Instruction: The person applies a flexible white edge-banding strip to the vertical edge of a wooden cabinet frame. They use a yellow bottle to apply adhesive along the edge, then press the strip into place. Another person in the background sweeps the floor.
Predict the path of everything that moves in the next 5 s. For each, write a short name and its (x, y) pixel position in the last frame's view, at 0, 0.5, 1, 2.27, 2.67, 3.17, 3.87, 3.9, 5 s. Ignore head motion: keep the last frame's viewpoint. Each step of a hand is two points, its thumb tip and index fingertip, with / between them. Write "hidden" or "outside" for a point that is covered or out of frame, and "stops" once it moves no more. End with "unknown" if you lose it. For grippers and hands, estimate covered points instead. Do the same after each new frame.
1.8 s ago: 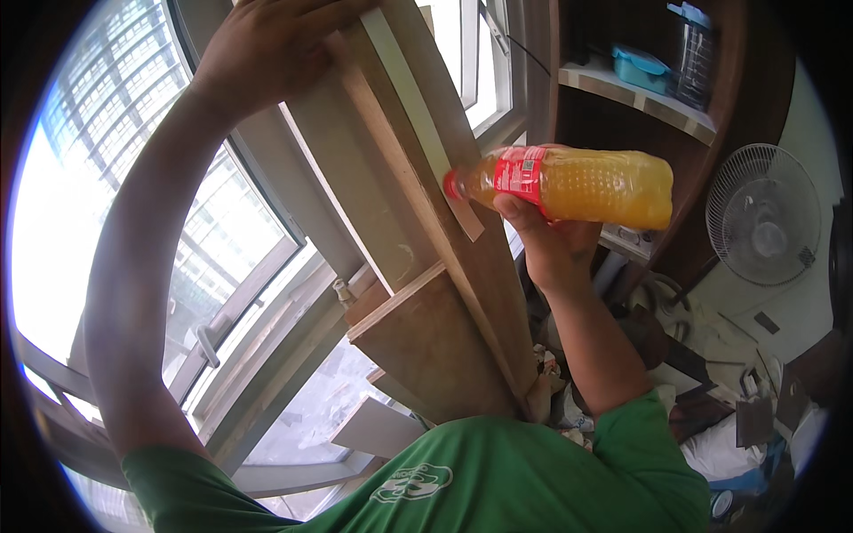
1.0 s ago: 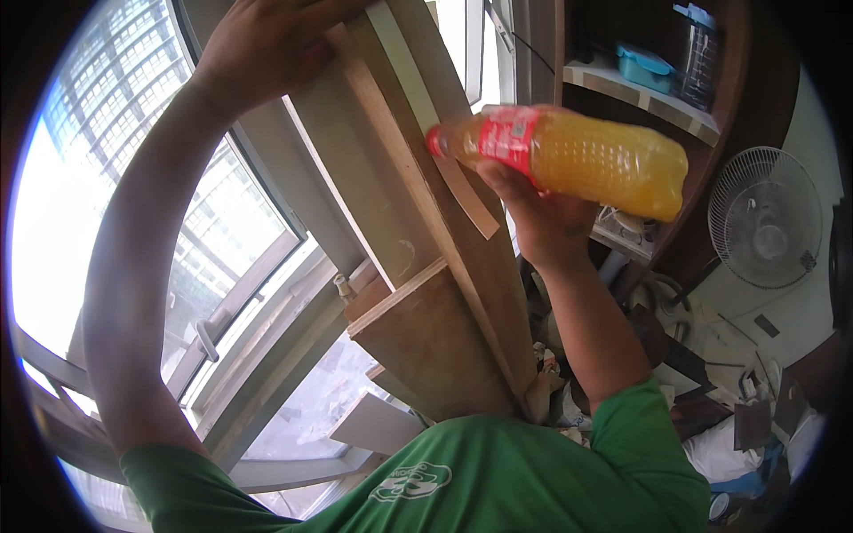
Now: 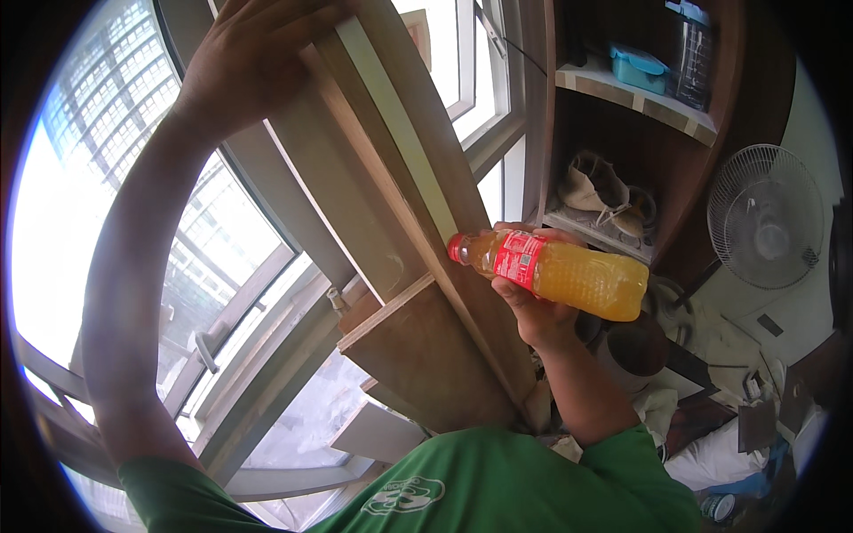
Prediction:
yellow glue bottle with red cap: (553, 269) (530, 116) outside outside outside outside outside outside outside
white edge-banding strip: (409, 144) (370, 64) (348, 17) outside outside (322, 6) (402, 80) (403, 82) (415, 98)
left hand: (305, 41)/(343, 13) (301, 56)/(346, 7) (283, 33)/outside (261, 13)/outside unknown
right hand: (491, 282)/(538, 232) (446, 139)/(482, 88) (382, 4)/outside outside outside outside outside outside outside

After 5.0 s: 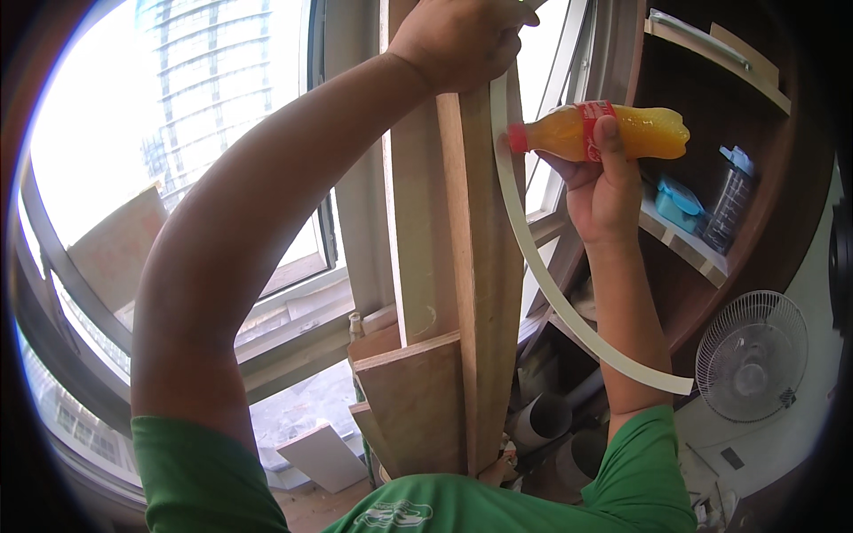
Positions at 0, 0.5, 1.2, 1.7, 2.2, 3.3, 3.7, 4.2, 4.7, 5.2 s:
yellow glue bottle with red cap: (601, 133) (604, 185) (594, 237) (593, 241) (610, 74) (607, 159) (585, 291) (607, 149) (579, 325) (609, 187)
white edge-banding strip: (510, 193) (502, 196) (497, 220) (499, 221) (535, 221) (504, 212) (494, 210) (503, 206) (495, 210) (500, 222)
left hand: (511, 29)/(525, 23) (506, 33)/(525, 22) (498, 29)/(519, 23) (500, 30)/(520, 24) (490, 19)/(508, 8) (470, 10)/outside stops
right hand: (612, 121)/(592, 106) (558, 199)/(590, 150) (537, 251)/(571, 193) (528, 260)/(565, 193) (538, 86)/(557, 58) (552, 168)/(569, 131) (528, 312)/(566, 250) (529, 162)/(567, 107) (525, 348)/(560, 287) (536, 190)/(578, 138)

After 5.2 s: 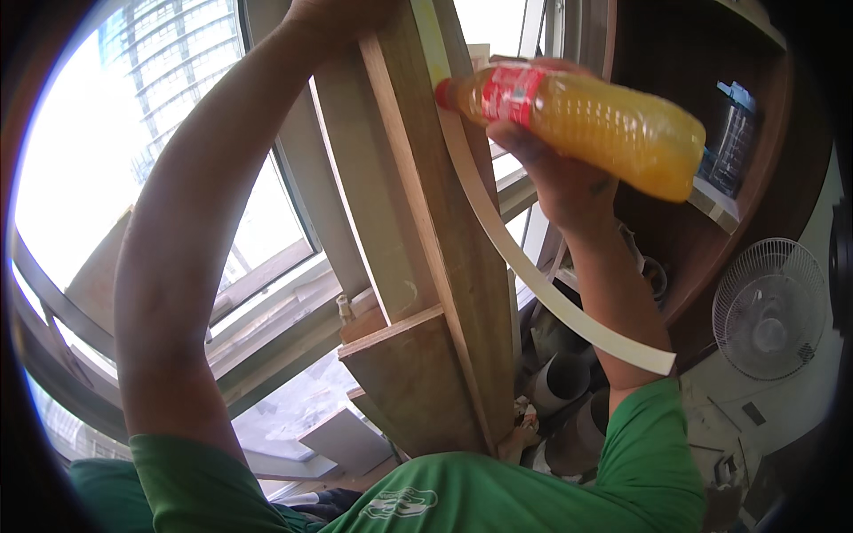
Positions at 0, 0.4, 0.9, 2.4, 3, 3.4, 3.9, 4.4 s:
yellow glue bottle with red cap: (580, 120) (582, 217) (559, 293) outside (554, 3) outside outside outside
white edge-banding strip: (468, 180) (462, 178) (458, 166) (497, 134) (472, 158) (575, 128) (519, 189) (561, 189)
left hand: outside outside outside outside outside outside (495, 263)/(497, 237) (589, 302)/(598, 271)
right hand: (488, 136)/(534, 68) (513, 236)/(552, 165) (495, 313)/(535, 245) outside (476, 16)/outside outside outside outside

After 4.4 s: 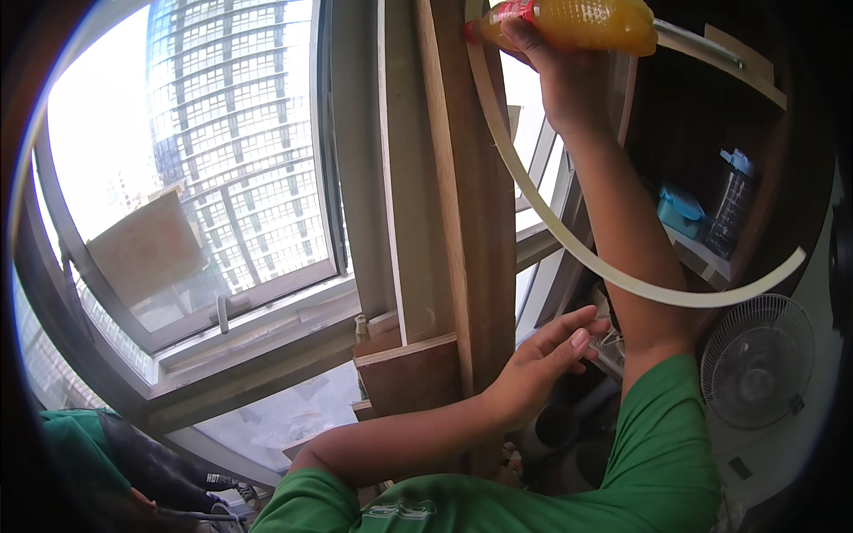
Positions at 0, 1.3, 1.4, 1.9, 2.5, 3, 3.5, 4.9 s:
yellow glue bottle with red cap: (565, 23) outside outside outside outside (559, 2) (581, 74) (576, 235)
white edge-banding strip: (566, 240) (576, 223) (574, 232) (570, 227) (554, 223) (562, 218) (524, 224) (488, 206)
left hand: (581, 333)/(592, 313) (561, 306)/(584, 291) (564, 298)/(590, 282) (579, 283)/(596, 264) (609, 289)/(626, 265) (613, 301)/(631, 283) (607, 312)/(619, 296) (550, 323)/(568, 320)
right hand: (514, 19)/(524, 7) outside outside outside outside (506, 6)/outside (534, 78)/(548, 59) (520, 254)/(549, 192)

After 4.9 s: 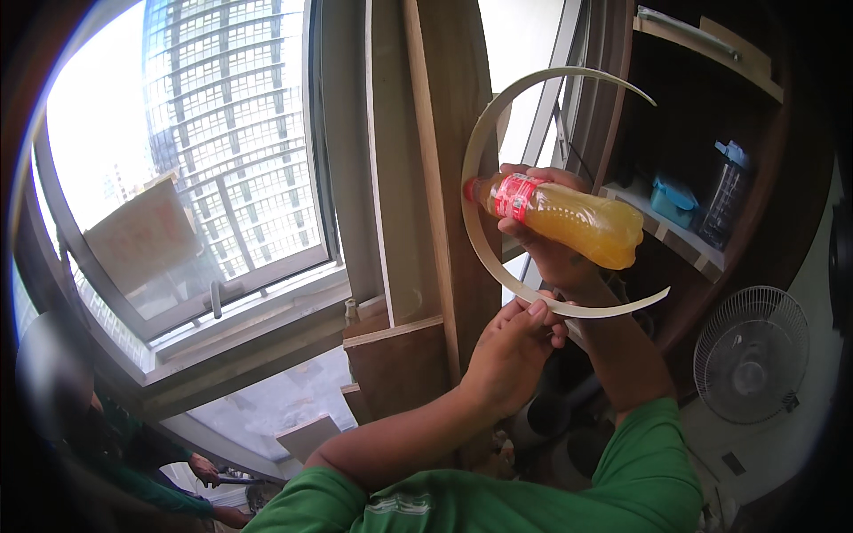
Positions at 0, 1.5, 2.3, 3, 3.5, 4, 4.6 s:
yellow glue bottle with red cap: (557, 215) outside outside (551, 5) (549, 186) (554, 170) (548, 211)
white edge-banding strip: (471, 187) (474, 204) (465, 198) (463, 206) (460, 185) stops
left hand: (532, 303)/(552, 301) (534, 323)/(551, 313) (530, 322)/(548, 313) (524, 321)/(542, 313) (514, 321)/(531, 315) (506, 321)/(527, 313) (493, 322)/(514, 315)
right hand: (500, 233)/(530, 173) outside outside (495, 13)/(523, 2) (492, 196)/(521, 145) (497, 183)/(525, 135) (486, 227)/(517, 171)

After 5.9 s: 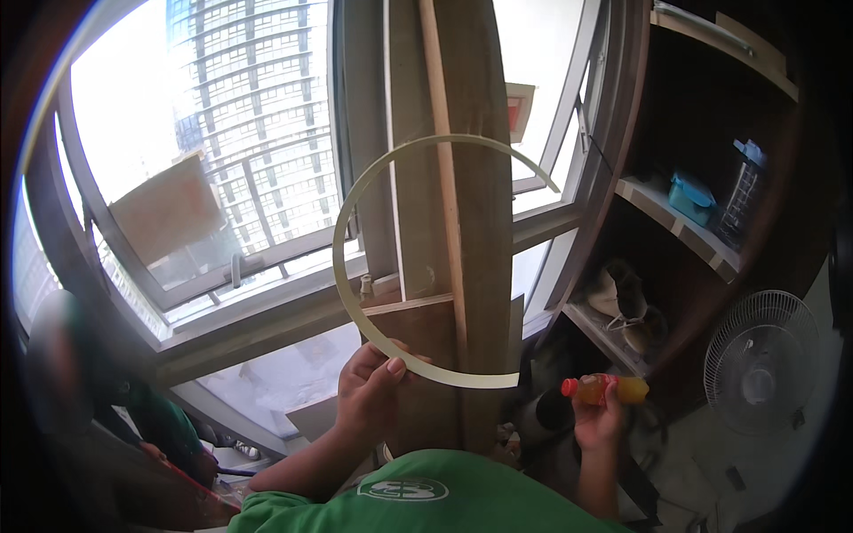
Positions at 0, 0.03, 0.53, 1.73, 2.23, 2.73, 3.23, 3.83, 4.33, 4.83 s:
yellow glue bottle with red cap: (605, 389) (604, 389) (568, 375) (471, 449) (499, 435) (505, 426) (417, 438) (371, 472) (302, 492) (267, 510)
white edge-banding strip: (348, 205) (339, 219) (236, 303) (209, 327) (274, 306) (313, 318) (208, 452) outside hidden hidden
left hand: (395, 362)/(403, 347) (389, 367)/(396, 352) (315, 415)/(317, 403) (243, 443)/(241, 426) (288, 427)/(278, 410) (323, 427)/(309, 411) (264, 523)/(257, 517) outside outside outside
right hand: (617, 382)/(600, 375) (616, 382)/(600, 375) (586, 366)/(567, 360) (496, 440)/(474, 433) (523, 427)/(500, 421) (525, 415)/(510, 413) (416, 419)/(405, 443) (356, 465)/(361, 468) (294, 488)/(302, 494) (255, 510)/(261, 513)

